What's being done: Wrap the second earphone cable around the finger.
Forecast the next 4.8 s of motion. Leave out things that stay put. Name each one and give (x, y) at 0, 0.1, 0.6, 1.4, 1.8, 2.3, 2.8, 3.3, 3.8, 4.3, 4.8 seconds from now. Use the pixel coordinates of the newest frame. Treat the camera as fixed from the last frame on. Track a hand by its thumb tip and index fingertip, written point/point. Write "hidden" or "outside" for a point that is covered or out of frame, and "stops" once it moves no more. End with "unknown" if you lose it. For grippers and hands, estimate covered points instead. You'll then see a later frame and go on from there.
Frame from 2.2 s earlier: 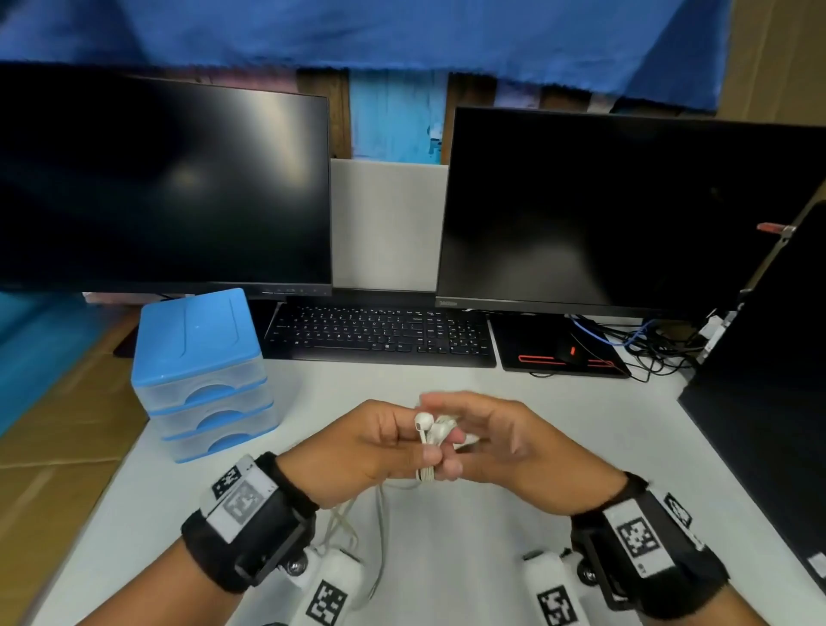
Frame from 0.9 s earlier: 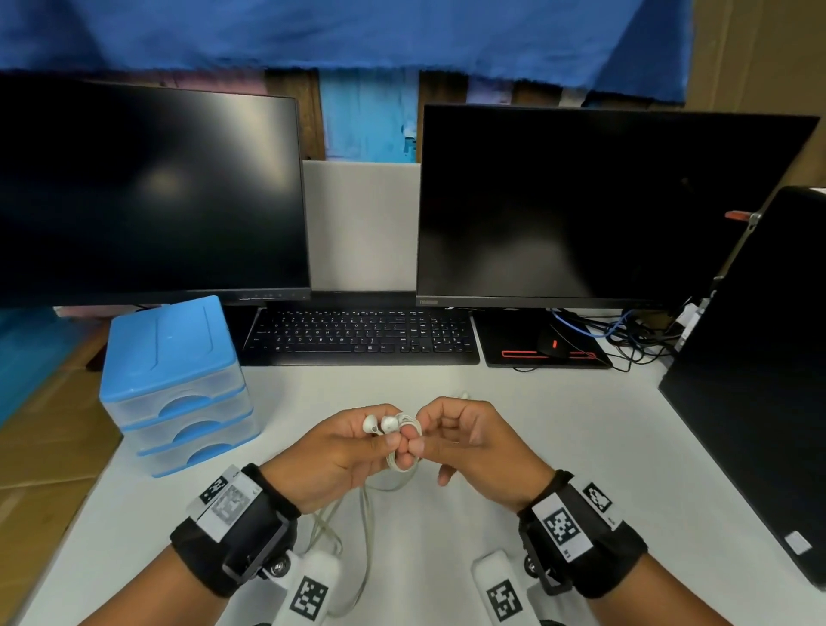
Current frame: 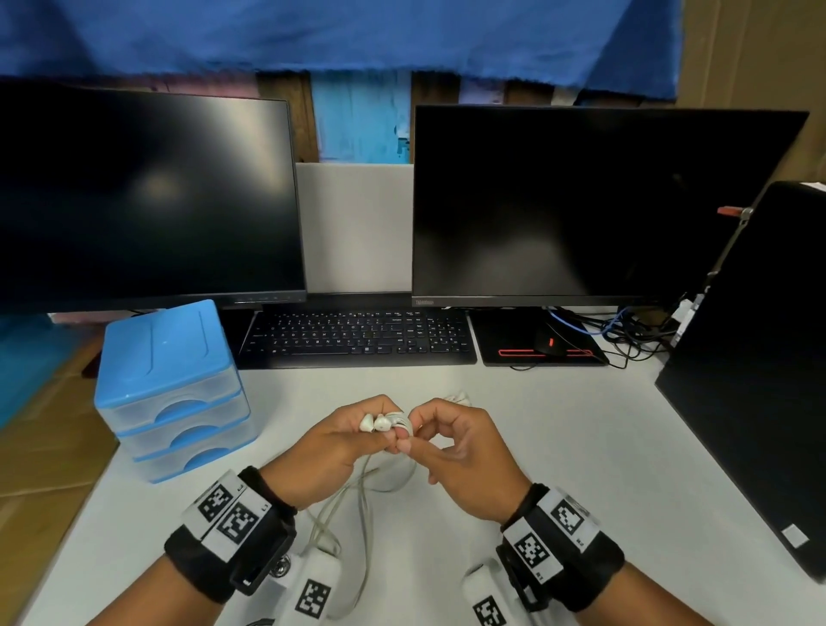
white wired earphones: (394, 423) (393, 423) (393, 434) (401, 434) (398, 428) (408, 435) (424, 427) (417, 431) (416, 414) (396, 429) (416, 412)
left hand: (395, 435)/(403, 437) (395, 436)/(401, 437) (397, 441)/(411, 441) (395, 413)/(384, 409) (392, 407)/(360, 401) (401, 444)/(405, 418) (403, 446)/(405, 449) (395, 410)/(397, 394) (385, 426)/(388, 405) (387, 418)/(386, 390) (391, 410)/(379, 405)
right hand: (399, 441)/(405, 440) (398, 441)/(403, 439) (397, 445)/(401, 417) (407, 426)/(404, 430) (409, 419)/(408, 422) (419, 425)/(417, 431) (436, 411)/(435, 419) (428, 415)/(421, 421) (431, 403)/(430, 411) (410, 420)/(400, 416) (437, 404)/(435, 414)

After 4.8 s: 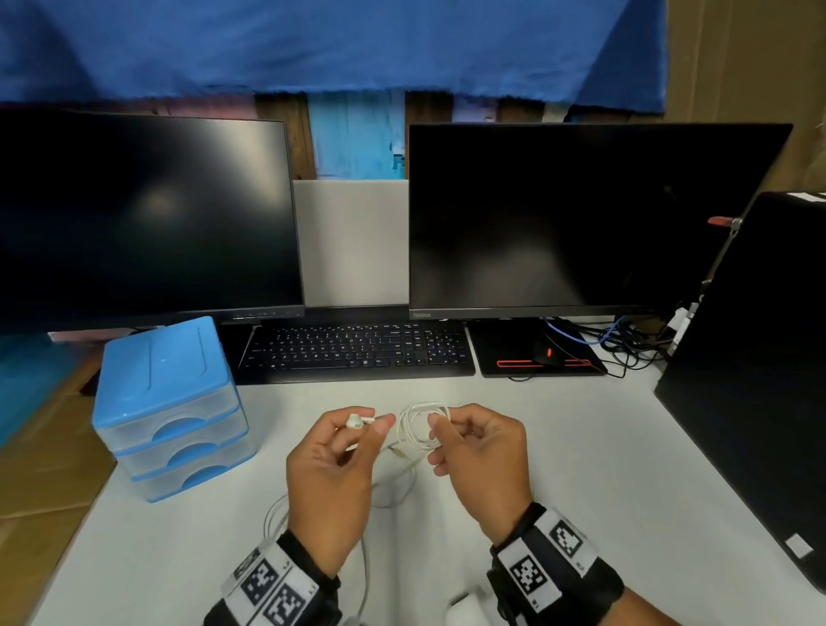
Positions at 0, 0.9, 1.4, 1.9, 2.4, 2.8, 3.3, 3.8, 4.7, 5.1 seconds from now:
white wired earphones: (413, 426) (389, 451) (401, 461) (396, 462) (387, 468) (394, 472) (391, 452) (398, 459) (398, 459) (402, 465)
left hand: (388, 425)/(376, 420) (384, 426)/(358, 424) (404, 447)/(407, 437) (400, 461)/(402, 447) (384, 470)/(391, 451) (386, 476)/(403, 443) (385, 454)/(395, 431) (392, 445)/(409, 432) (393, 456)/(404, 436) (397, 463)/(410, 444)
right hand: (434, 418)/(432, 428) (402, 446)/(394, 444) (406, 445)/(405, 451) (404, 449)/(402, 453) (402, 452)/(387, 457) (404, 456)/(396, 439) (384, 481)/(386, 439) (408, 447)/(403, 434) (399, 455)/(400, 431) (406, 454)/(407, 442)

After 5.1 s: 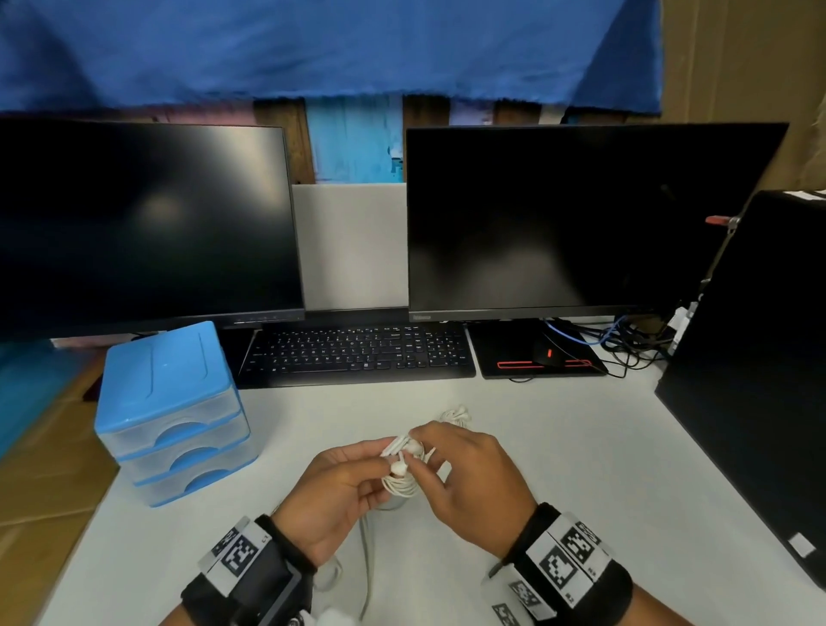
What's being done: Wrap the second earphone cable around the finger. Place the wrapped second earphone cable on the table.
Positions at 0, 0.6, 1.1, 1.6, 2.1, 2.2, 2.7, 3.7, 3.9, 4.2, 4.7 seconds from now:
white wired earphones: (403, 467) (408, 494) (403, 481) (417, 489) (415, 457) (415, 448) (459, 470) (447, 462) stops
cream flat-cable earphones: (364, 536) (364, 536) (364, 536) (364, 536) (364, 536) (364, 536) (364, 536) (328, 509) (327, 517) (332, 518) (308, 511)
left hand: (398, 466)/(411, 447) (413, 475)/(423, 476) (404, 465)/(415, 460) (428, 486)/(428, 465) (420, 452)/(423, 460) (418, 451)/(418, 450) (449, 461)/(448, 461) (358, 466)/(350, 466) (374, 460)/(384, 460) (378, 502)/(369, 492) (323, 439)/(323, 449)
right hand: (407, 457)/(408, 445) (410, 441)/(416, 443) (405, 463)/(404, 449) (420, 466)/(410, 457) (431, 442)/(426, 433) (438, 440)/(434, 433) (473, 461)/(475, 460) (400, 435)/(408, 450) (400, 462)/(386, 471) (406, 465)/(404, 465) (394, 423)/(399, 433)

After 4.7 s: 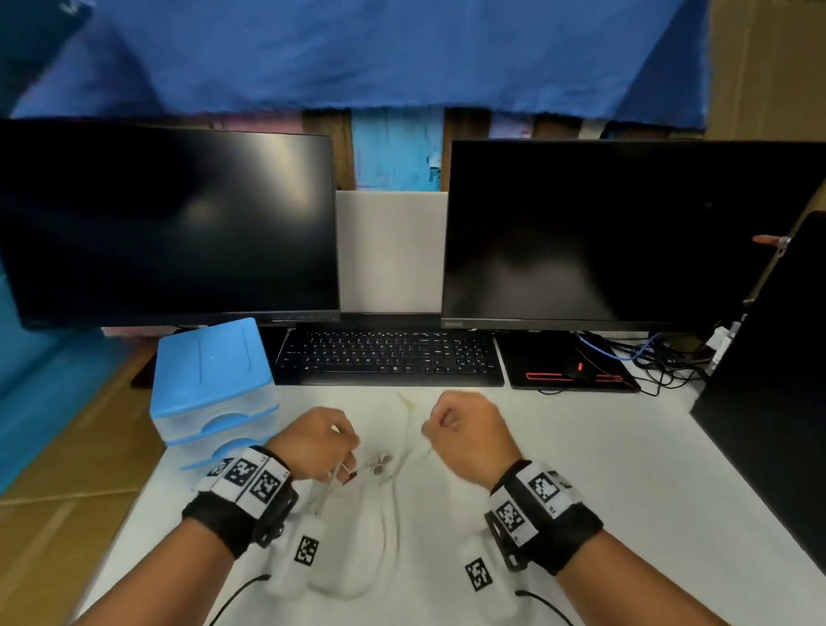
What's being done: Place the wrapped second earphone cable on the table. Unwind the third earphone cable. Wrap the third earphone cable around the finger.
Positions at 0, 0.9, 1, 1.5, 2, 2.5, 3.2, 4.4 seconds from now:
cream flat-cable earphones: (387, 497) (308, 383) (275, 373) (418, 358) (393, 460) (367, 482) (423, 479) (399, 423)
left hand: (358, 437)/(357, 447) (269, 222)/(247, 257) (297, 273)/(276, 285) (326, 313)/(317, 315) (369, 257)/(376, 293) (343, 331)/(353, 330) (432, 436)/(441, 438) (391, 386)/(405, 369)
right hand: (428, 426)/(433, 437) (451, 305)/(442, 306) (464, 309)/(454, 309) (461, 215)/(454, 225) (382, 264)/(380, 266) (352, 428)/(345, 447) (450, 416)/(440, 427) (402, 486)/(391, 508)

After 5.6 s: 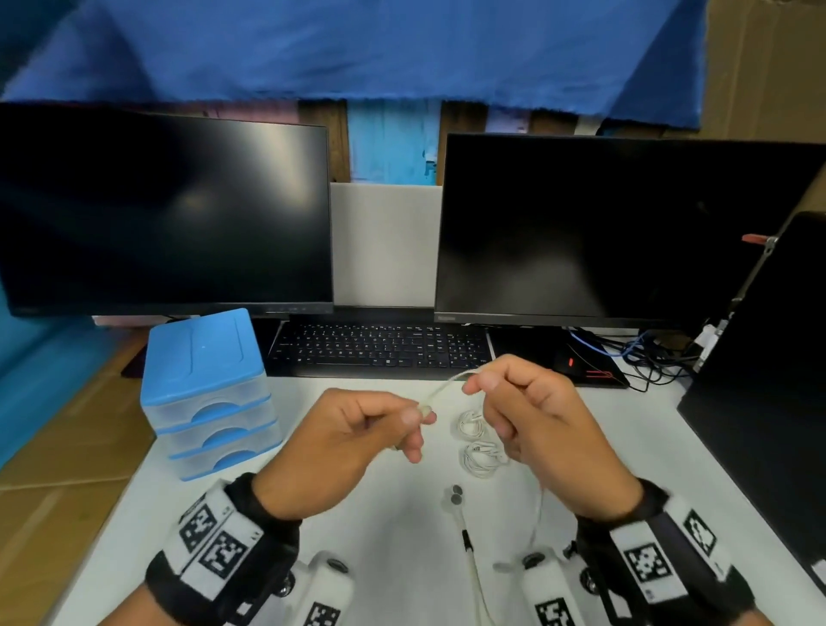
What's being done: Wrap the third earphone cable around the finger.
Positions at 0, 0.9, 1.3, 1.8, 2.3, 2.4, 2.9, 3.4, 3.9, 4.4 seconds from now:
cream flat-cable earphones: (439, 391) (402, 470) (387, 421) (407, 425) (376, 395) (387, 404) (391, 393) (420, 426) (420, 428) (414, 443)
left hand: (411, 405)/(427, 437) (430, 432)/(436, 450) (390, 388)/(415, 400) (403, 410)/(419, 430) (366, 371)/(389, 361) (386, 388)/(407, 394) (378, 372)/(411, 362) (416, 414)/(427, 443) (416, 398)/(425, 423) (414, 404)/(424, 429)
right hand: (478, 380)/(468, 402) (506, 401)/(489, 381) (448, 423)/(439, 427) (422, 449)/(412, 474) (388, 506)/(363, 515) (397, 488)/(378, 506) (418, 450)/(389, 447) (425, 452)/(425, 476) (452, 409)/(440, 416) (442, 437)/(442, 441)

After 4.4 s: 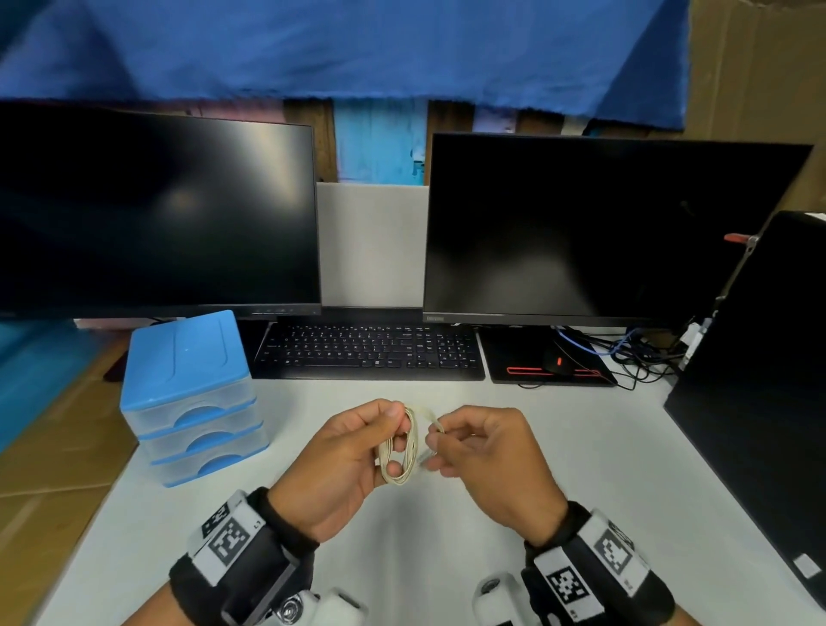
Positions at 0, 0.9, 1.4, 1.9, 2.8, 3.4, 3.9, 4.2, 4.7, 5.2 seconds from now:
cream flat-cable earphones: (400, 445) (389, 431) (386, 430) (395, 439) (400, 442) (412, 467) (396, 443) (404, 447) (418, 463) (413, 459)
left hand: (399, 406)/(409, 432) (380, 393)/(391, 407) (371, 382)/(377, 407) (395, 393)/(410, 415) (401, 400)/(425, 420) (419, 438)/(405, 459) (408, 427)/(397, 454) (414, 441)/(399, 468) (429, 462)/(418, 494) (411, 447)/(405, 478)
right hand: (429, 439)/(429, 443) (406, 458)/(400, 452) (388, 469)/(401, 457) (415, 439)/(412, 450) (412, 442)/(399, 424) (400, 443)/(386, 432) (409, 460)/(413, 440) (392, 479)/(415, 461) (414, 484)/(423, 471) (413, 467)/(412, 465)

